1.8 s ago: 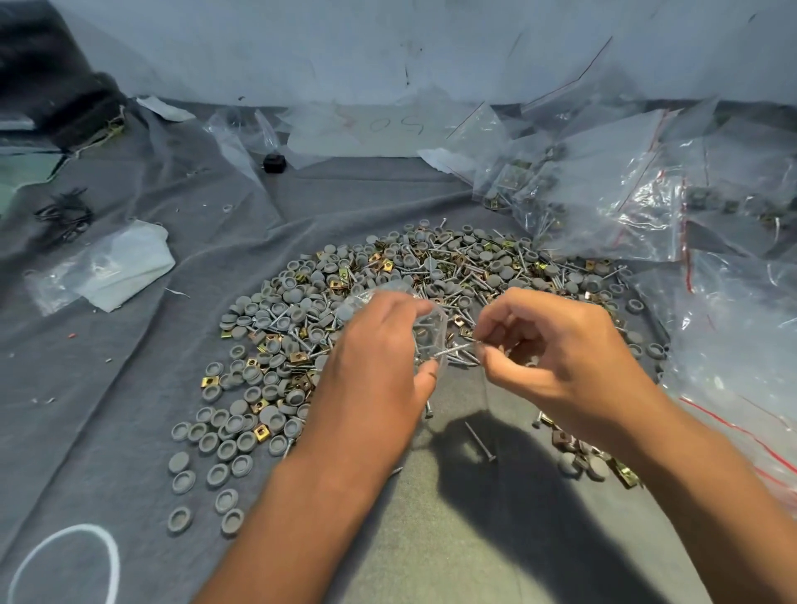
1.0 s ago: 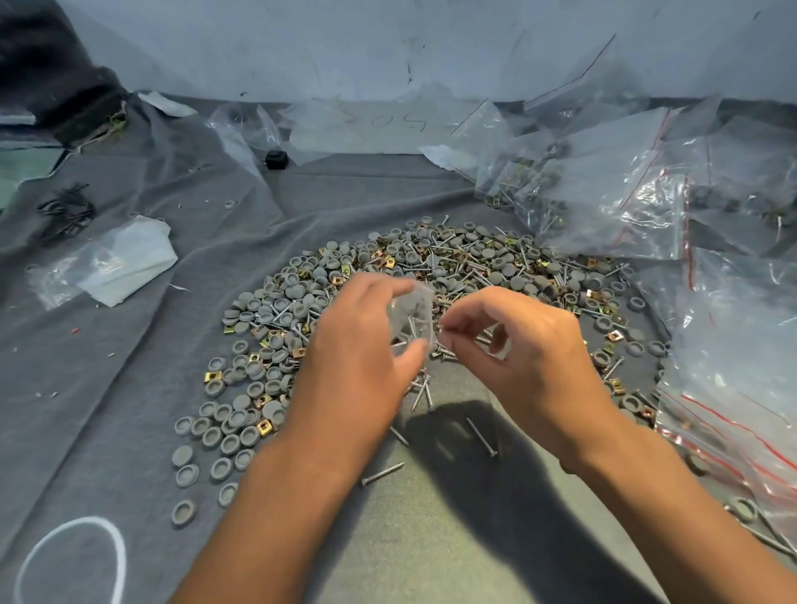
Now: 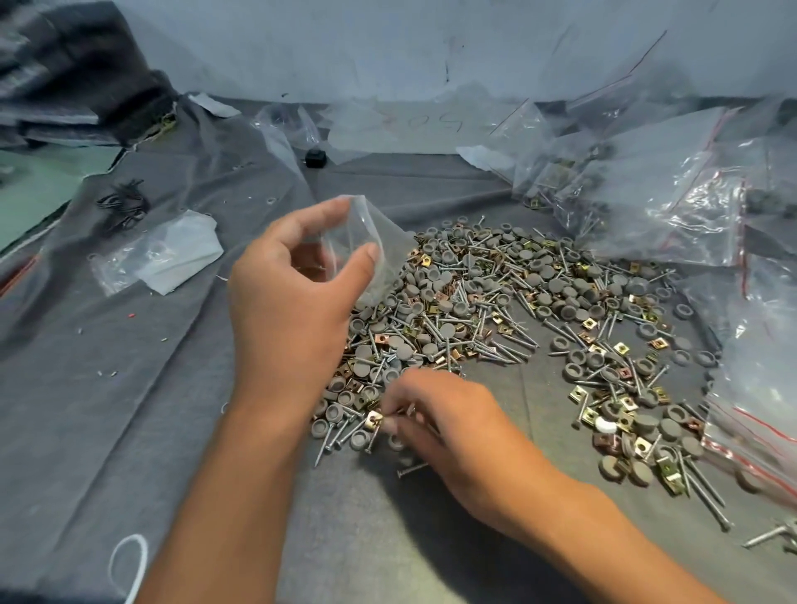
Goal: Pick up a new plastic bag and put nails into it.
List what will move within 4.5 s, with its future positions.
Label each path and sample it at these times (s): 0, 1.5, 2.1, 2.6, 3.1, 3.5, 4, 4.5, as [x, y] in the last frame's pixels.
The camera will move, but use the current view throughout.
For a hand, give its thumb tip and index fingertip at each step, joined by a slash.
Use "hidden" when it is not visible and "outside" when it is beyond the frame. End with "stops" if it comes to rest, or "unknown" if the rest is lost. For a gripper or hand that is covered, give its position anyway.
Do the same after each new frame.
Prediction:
clear zip bag: [371, 249] [456, 335] [452, 326] [457, 326] [457, 325] [385, 309] [456, 330] [455, 330]
left hand: [377, 245]/[351, 200] [467, 360]/[478, 299] [468, 367]/[476, 303] [470, 365]/[474, 304] [474, 362]/[477, 300] [458, 376]/[473, 312] [466, 380]/[473, 312] [466, 384]/[472, 314]
right hand: [384, 421]/[386, 421] [501, 324]/[501, 320] [613, 342]/[620, 344] [594, 323]/[582, 324] [576, 301]/[581, 293] [470, 332]/[463, 315] [524, 310]/[522, 304] [603, 316]/[589, 308]

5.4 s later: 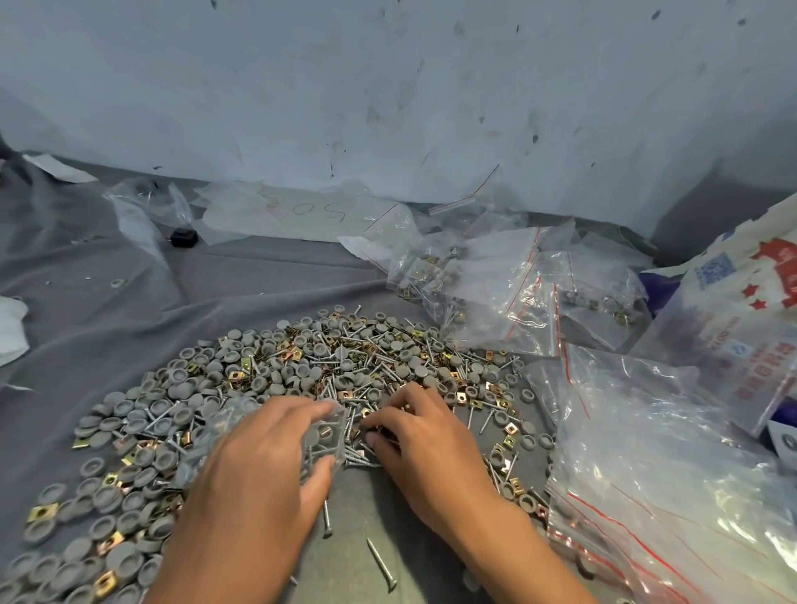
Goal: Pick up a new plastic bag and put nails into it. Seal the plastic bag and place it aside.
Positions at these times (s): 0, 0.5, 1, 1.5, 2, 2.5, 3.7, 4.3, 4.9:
clear zip bag: [318, 438] [317, 438] [228, 427] [241, 419] [345, 448] [345, 446] [355, 444] [352, 456] [365, 465]
left hand: [331, 492]/[334, 416] [334, 490]/[334, 415] [328, 491]/[334, 413] [346, 509]/[349, 412] [331, 425]/[316, 372] [349, 431]/[324, 372] [323, 417]/[277, 392] [352, 424]/[314, 399] [356, 460]/[362, 397]
right hand: [360, 432]/[355, 419] [393, 392]/[386, 396] [321, 444]/[327, 422] [357, 435]/[352, 415] [401, 399]/[410, 362] [395, 393]/[393, 403] [397, 398]/[392, 398] [362, 428]/[381, 383] [411, 433]/[396, 401]

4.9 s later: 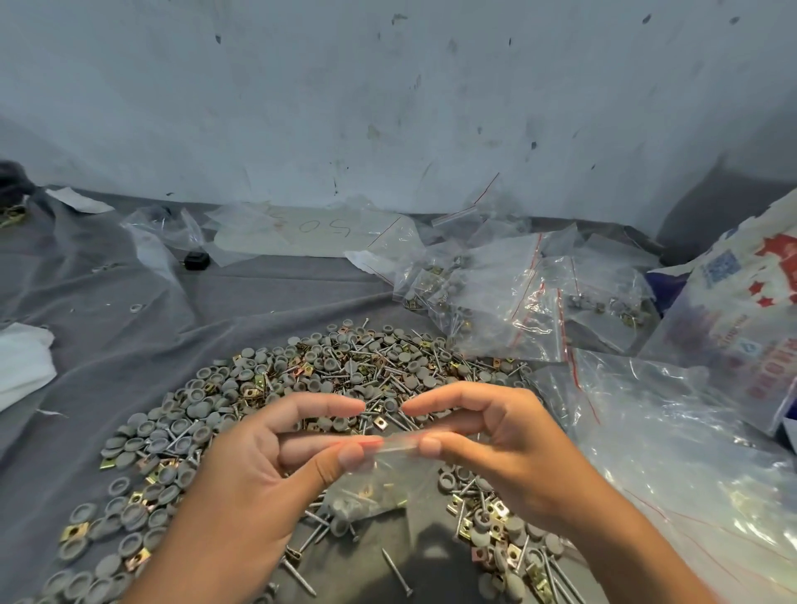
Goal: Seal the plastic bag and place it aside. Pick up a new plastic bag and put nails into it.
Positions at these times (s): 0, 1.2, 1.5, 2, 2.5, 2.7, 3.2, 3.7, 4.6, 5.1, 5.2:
clear zip bag: [377, 477] [438, 286] stops
clear zip bag: hidden [648, 498] [640, 493] [358, 437] [357, 416] [366, 442] [362, 449] [332, 418] [351, 440] [357, 442] [358, 441]
left hand: [366, 473]/[370, 412] [332, 422]/[322, 376] [385, 440]/[370, 401] [333, 420]/[345, 430] [267, 392]/[247, 395] [379, 451]/[352, 439] [345, 455]/[347, 453] [328, 470]/[357, 436] [380, 514]/[378, 449] [383, 513]/[383, 446] [384, 512]/[383, 445]
right hand: [418, 445]/[403, 415] [659, 504]/[658, 493] [668, 392]/[621, 405] [469, 375]/[397, 411] [405, 453]/[394, 451] [380, 453]/[389, 459] [374, 470]/[385, 444] [472, 487]/[475, 481] [451, 472]/[456, 471] [446, 468]/[450, 456] [453, 467]/[452, 456]

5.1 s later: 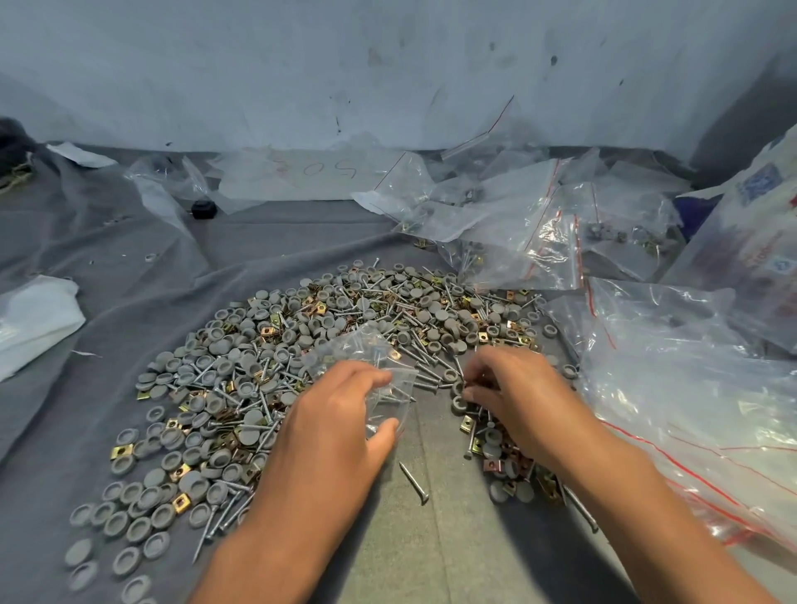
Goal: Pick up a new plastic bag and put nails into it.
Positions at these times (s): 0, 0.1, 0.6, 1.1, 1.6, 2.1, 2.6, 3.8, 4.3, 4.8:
clear zip bag: [371, 367] [372, 366] [370, 367] [372, 368] [377, 348] [370, 363] [359, 347] [366, 357] [357, 345] [365, 356]
left hand: [399, 429]/[396, 370] [399, 428]/[396, 370] [399, 425]/[393, 367] [403, 428]/[395, 363] [387, 390]/[368, 324] [395, 417]/[387, 347] [379, 428]/[390, 364] [391, 418]/[380, 351] [384, 430]/[388, 370] [386, 409]/[378, 348]
right hand: [459, 392]/[463, 381] [466, 391]/[465, 380] [483, 395]/[476, 379] [403, 387]/[409, 364] [445, 396]/[446, 368] [437, 369]/[439, 351] [382, 383]/[384, 381] [451, 349]/[453, 338] [379, 392]/[368, 383] [418, 384]/[413, 361]

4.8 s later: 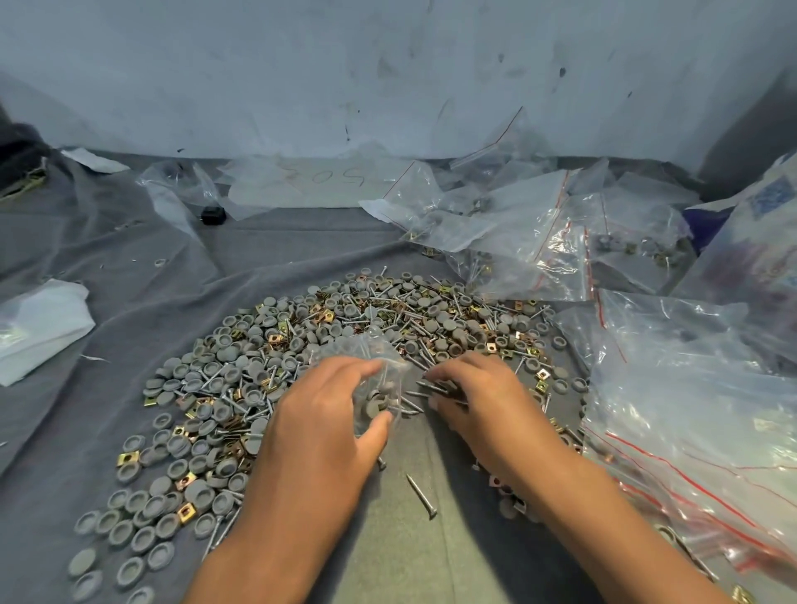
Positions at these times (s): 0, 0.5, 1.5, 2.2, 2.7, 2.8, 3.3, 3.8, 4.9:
clear zip bag: [374, 367] [374, 368] [375, 373] [377, 366] [375, 369] [376, 370] [383, 376] [385, 378] [331, 356]
steel nail: hidden hidden hidden hidden [448, 419] [444, 426] [426, 380] [407, 366] hidden
left hand: [394, 422]/[387, 359] [394, 428]/[384, 360] [394, 431]/[391, 364] [397, 425]/[384, 355] [400, 424]/[387, 356] [398, 424]/[386, 355] [396, 430]/[386, 361] [397, 439]/[388, 365] [348, 376]/[330, 313]
right hand: [425, 396]/[421, 372] [456, 397]/[440, 373] [417, 379]/[418, 361] [461, 382]/[452, 378] [463, 405]/[454, 393] [454, 410]/[453, 401] [440, 400]/[423, 374] [414, 391]/[412, 359] [405, 416]/[404, 407]

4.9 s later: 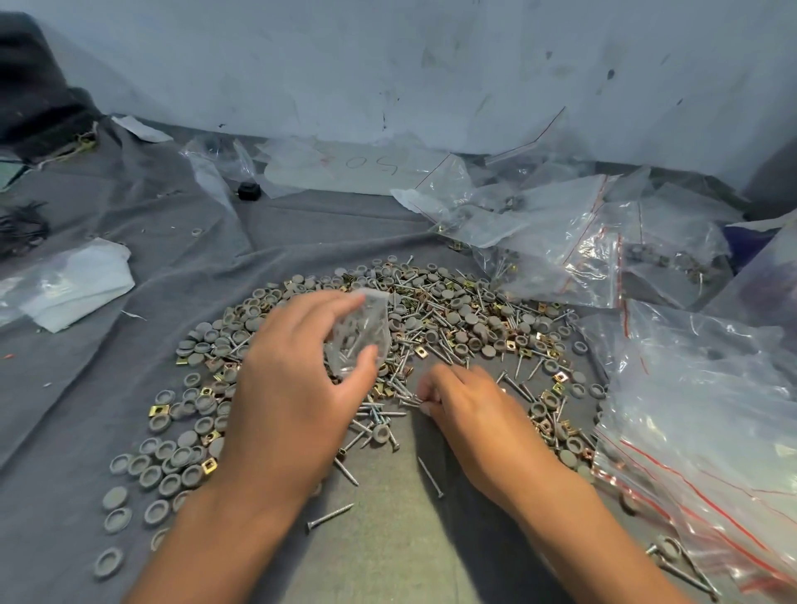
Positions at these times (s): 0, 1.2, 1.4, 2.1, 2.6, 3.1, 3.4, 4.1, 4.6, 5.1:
clear zip bag: [359, 334] [396, 358] [397, 358] [355, 321] [371, 333] [382, 345] [399, 358] [386, 356] [375, 348] [377, 351]
steel nail: [410, 402] [439, 363] [423, 365] hidden hidden hidden hidden hidden hidden hidden
square brass nut: hidden hidden hidden hidden [412, 400] [438, 372] hidden hidden hidden hidden
left hand: [373, 354]/[361, 292] [409, 396]/[404, 329] [407, 407]/[410, 338] [324, 319]/[337, 277] [363, 345]/[369, 296] [382, 365]/[387, 311] [406, 400]/[414, 335] [397, 375]/[394, 315] [386, 374]/[383, 313] [390, 371]/[385, 309]
right hand: [420, 401]/[420, 393] [443, 372]/[447, 378] [417, 371]/[416, 358] [465, 433]/[472, 429] [415, 392]/[429, 398] [421, 376]/[429, 372] [411, 368]/[421, 367] [428, 373]/[415, 345] [404, 377]/[397, 351] [427, 392]/[415, 378]

